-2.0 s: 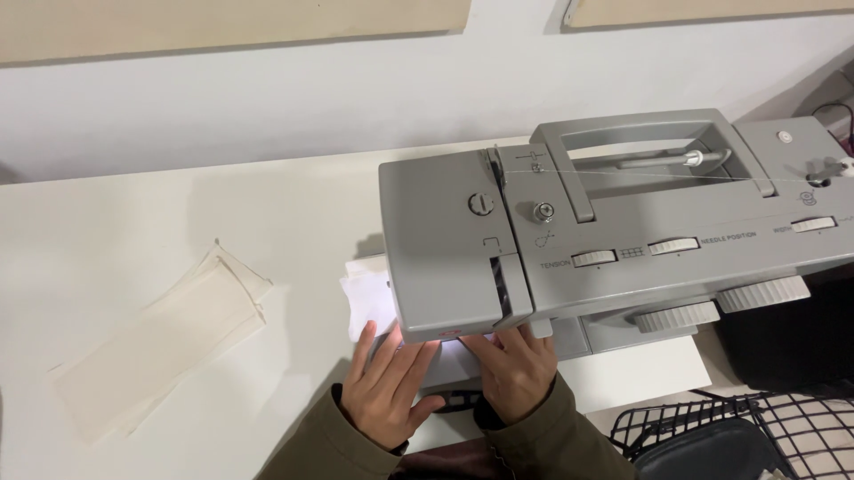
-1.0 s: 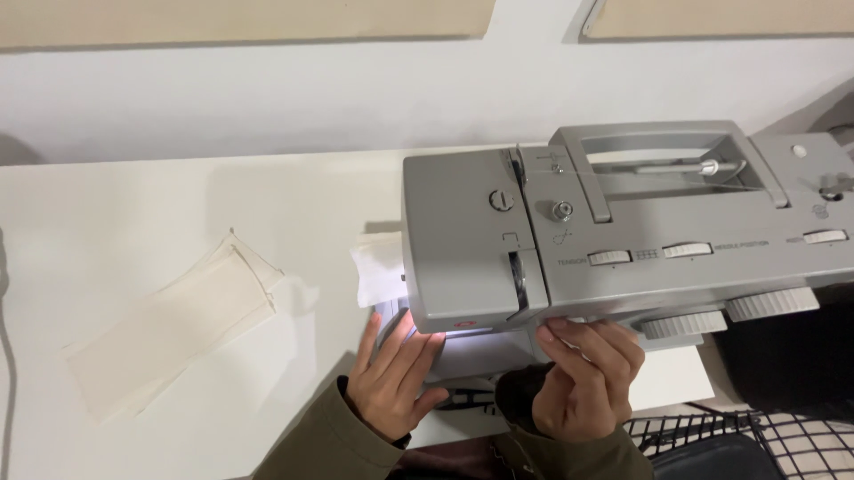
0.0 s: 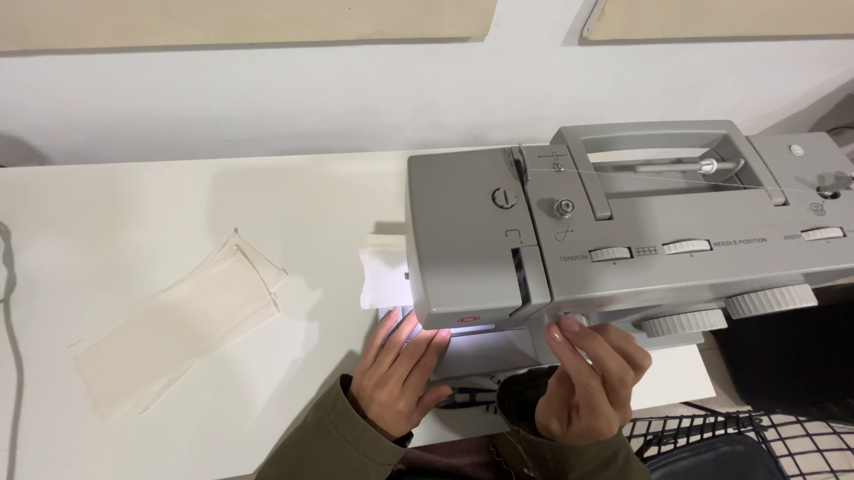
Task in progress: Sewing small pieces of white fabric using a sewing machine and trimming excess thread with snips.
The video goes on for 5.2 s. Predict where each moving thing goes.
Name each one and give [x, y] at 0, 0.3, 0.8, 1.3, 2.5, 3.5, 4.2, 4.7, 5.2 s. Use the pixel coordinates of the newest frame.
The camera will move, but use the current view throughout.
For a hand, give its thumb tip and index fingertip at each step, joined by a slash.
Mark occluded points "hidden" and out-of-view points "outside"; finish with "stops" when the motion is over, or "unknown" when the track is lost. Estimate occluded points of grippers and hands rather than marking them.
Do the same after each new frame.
small white fabric piece: [386, 273] [386, 270] [394, 271] [391, 280] [357, 354] [335, 387] [319, 403] [324, 399] [324, 387]
black thread snips: [471, 396] [471, 396] [471, 396] [471, 396] hidden [416, 368] [350, 430] [390, 428] [341, 436]
left hand: [450, 390]/[442, 332] [449, 387]/[443, 333] [468, 382]/[428, 324] [481, 394]/[434, 314] [332, 327]/[320, 346] [325, 394]/[320, 387] [305, 397]/[293, 393] [304, 452]/[301, 444] [299, 452]/[292, 446]
right hand: [575, 358]/[553, 327] [564, 345]/[539, 329] [542, 287]/[535, 271] [558, 288]/[537, 270] [484, 388]/[482, 371] [400, 377]/[417, 332] [364, 400]/[334, 378] [384, 433]/[385, 398] [344, 453]/[358, 426]

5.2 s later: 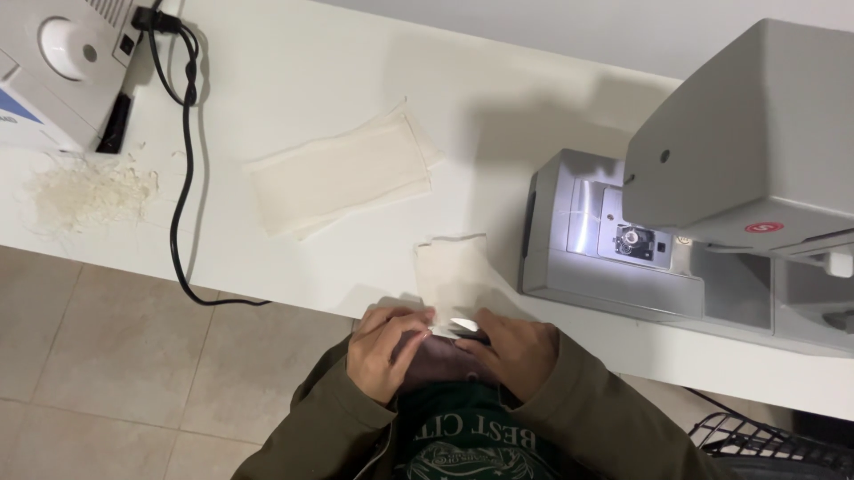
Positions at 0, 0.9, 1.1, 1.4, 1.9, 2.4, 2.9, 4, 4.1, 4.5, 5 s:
small white fabric piece: [456, 280] [462, 279] [463, 278] [462, 276] [464, 282] [451, 292] [453, 290] [758, 398] [816, 392] [806, 405] outside
small white fabric piece: [339, 176] [339, 176] [339, 176] [339, 176] [339, 176] [339, 176] [339, 176] [324, 143] hidden hidden hidden
black thread snips: [467, 331] [459, 331] [462, 332] [464, 331] [472, 337] [433, 397] [456, 383] outside outside outside outside
left hand: [422, 332]/[420, 324] [428, 332]/[429, 323] [433, 337]/[434, 323] [439, 346]/[435, 336] [415, 337]/[410, 329] [114, 209]/[108, 205] [390, 294]/[405, 285] [369, 191]/[378, 178] [370, 184]/[379, 170] unknown
right hand: [463, 347]/[480, 327] [450, 343]/[469, 333] [448, 345]/[465, 332] [450, 338]/[469, 329] [454, 343]/[466, 321] [443, 357]/[443, 301] [452, 354]/[451, 314] [789, 428]/[798, 432] [842, 415]/outside [835, 422]/[823, 420] [809, 423]/[825, 420]

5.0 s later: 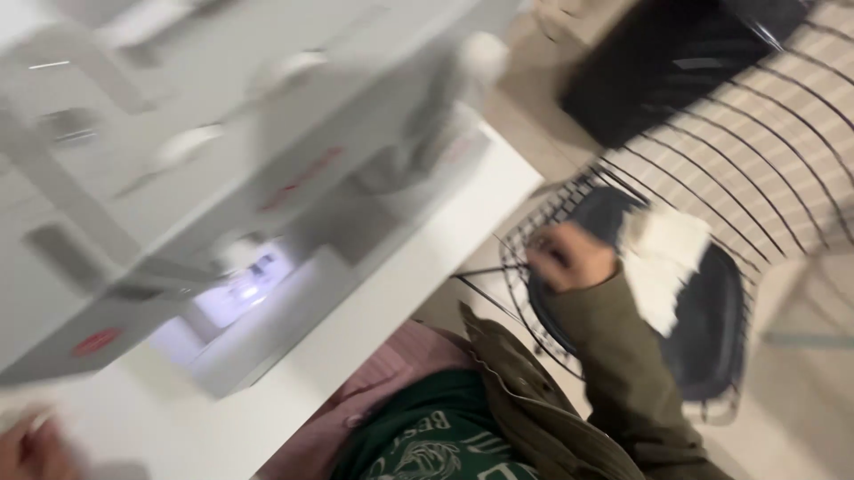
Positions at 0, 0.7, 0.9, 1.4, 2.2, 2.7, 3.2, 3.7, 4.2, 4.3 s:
small white fabric piece: hidden [49, 380] outside [232, 462] outside outside outside [258, 416] [241, 380] [236, 379]
black thread snips: [554, 252] [407, 409] outside stops
left hand: [75, 397]/[69, 391] outside outside outside outside outside outside [166, 430]/[160, 416] [118, 365]/[115, 369] [106, 367]/[107, 369]
right hand: [533, 254]/[539, 240] [467, 319]/[460, 309] [312, 396]/[273, 396] [230, 428]/[209, 424] outside outside [269, 445]/[228, 433] [230, 364]/[230, 353] [214, 338]/[202, 330] [213, 341]/[200, 333]

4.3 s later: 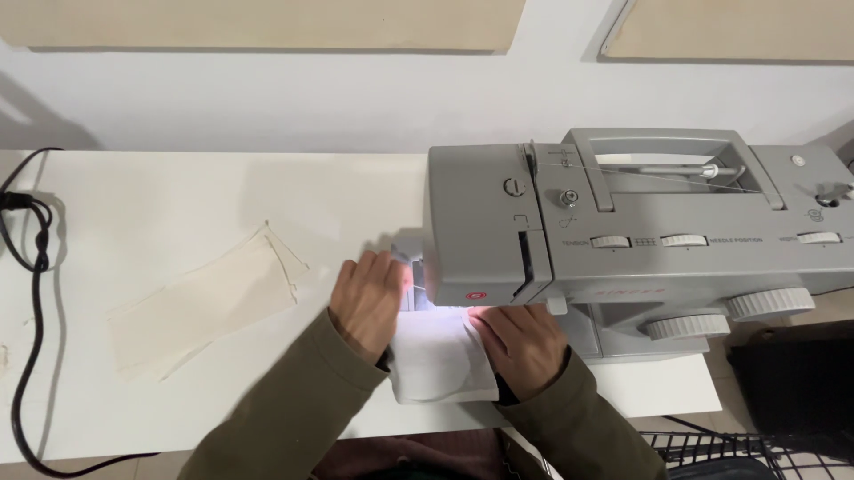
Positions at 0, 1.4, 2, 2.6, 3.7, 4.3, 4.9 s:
small white fabric piece: [442, 353] [435, 335] [438, 334] [430, 317] [430, 323] stops
left hand: [394, 282]/[397, 285] [452, 367]/[459, 314] [455, 368]/[461, 312] [452, 351]/[457, 306] [454, 372]/[463, 345] [448, 369]/[460, 349] [453, 377]/[452, 361]
right hand: [476, 323]/[478, 312] [481, 323]/[482, 309] [486, 314]/[493, 293] [503, 309]/[507, 288] [476, 375]/[480, 356] stops

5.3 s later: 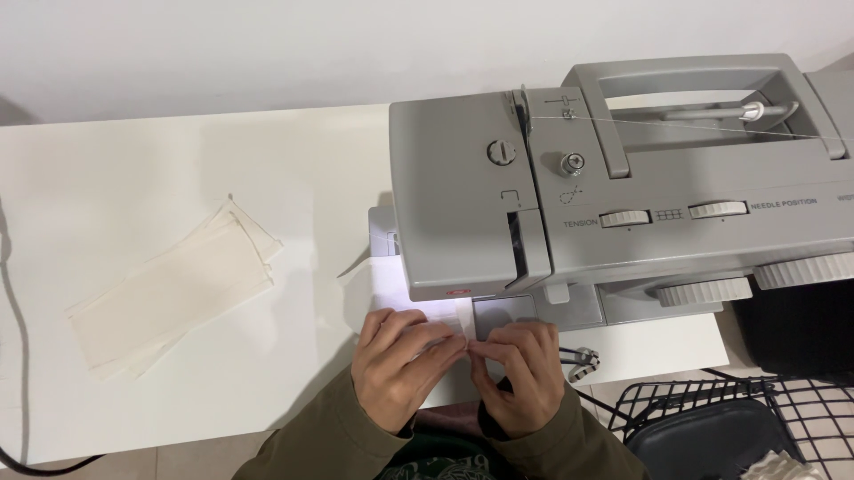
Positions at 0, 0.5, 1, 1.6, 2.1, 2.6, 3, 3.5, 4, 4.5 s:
small white fabric piece: [423, 307] [424, 308] [424, 307] [423, 303] [421, 304] [418, 306] [420, 306] [419, 305] [413, 304] [393, 287]
left hand: [457, 355]/[456, 338] [449, 351]/[459, 336] [448, 348]/[449, 333] [453, 366]/[462, 330] [462, 379]/[472, 335] [462, 386]/[478, 337] [465, 389]/[479, 340] [466, 394]/[481, 344] [466, 391]/[478, 328] [464, 376]/[476, 309]
right hand: [476, 356]/[479, 343] [475, 352]/[477, 336] [476, 353]/[474, 338] [480, 349]/[476, 341] [511, 355]/[511, 343] [569, 318]/[550, 300] [572, 311]/[543, 301] [586, 327]/[565, 304] [566, 316]/[547, 302] [555, 306]/[538, 287]

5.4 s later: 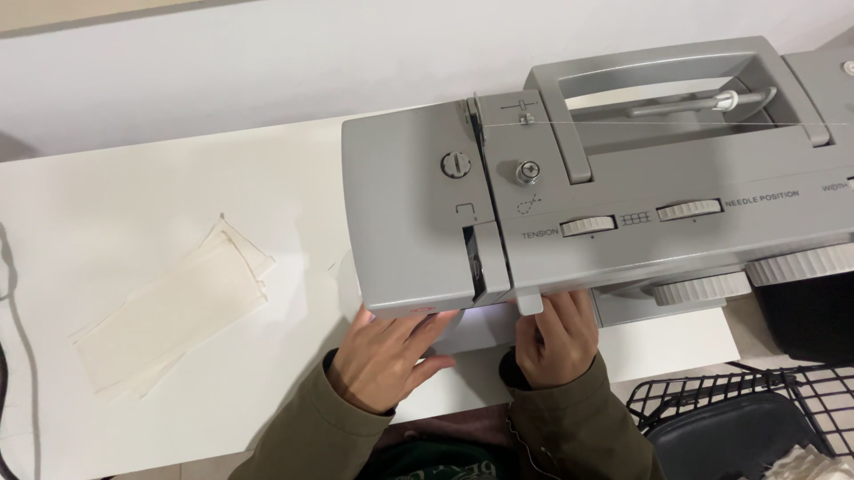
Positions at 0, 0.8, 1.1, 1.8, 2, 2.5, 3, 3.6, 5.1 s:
small white fabric piece: [347, 273] [342, 264] [344, 256] [347, 251] [347, 251] [350, 248] [357, 250] [359, 246] [388, 346]
left hand: [448, 365]/[449, 309] [455, 359]/[439, 306] [450, 367]/[431, 301] [453, 367]/[429, 295] [453, 363]/[428, 293] [452, 362]/[432, 288] [450, 366]/[432, 295] [429, 363]/[395, 306] [347, 301]/[328, 309]
right hand: [538, 311]/[521, 286] [533, 307]/[520, 288] [534, 309]/[523, 284] [551, 317]/[546, 308] [553, 318]/[538, 303] [544, 306]/[527, 305] [559, 317]/[531, 304] [547, 277]/[540, 263] [555, 379]/[547, 362]

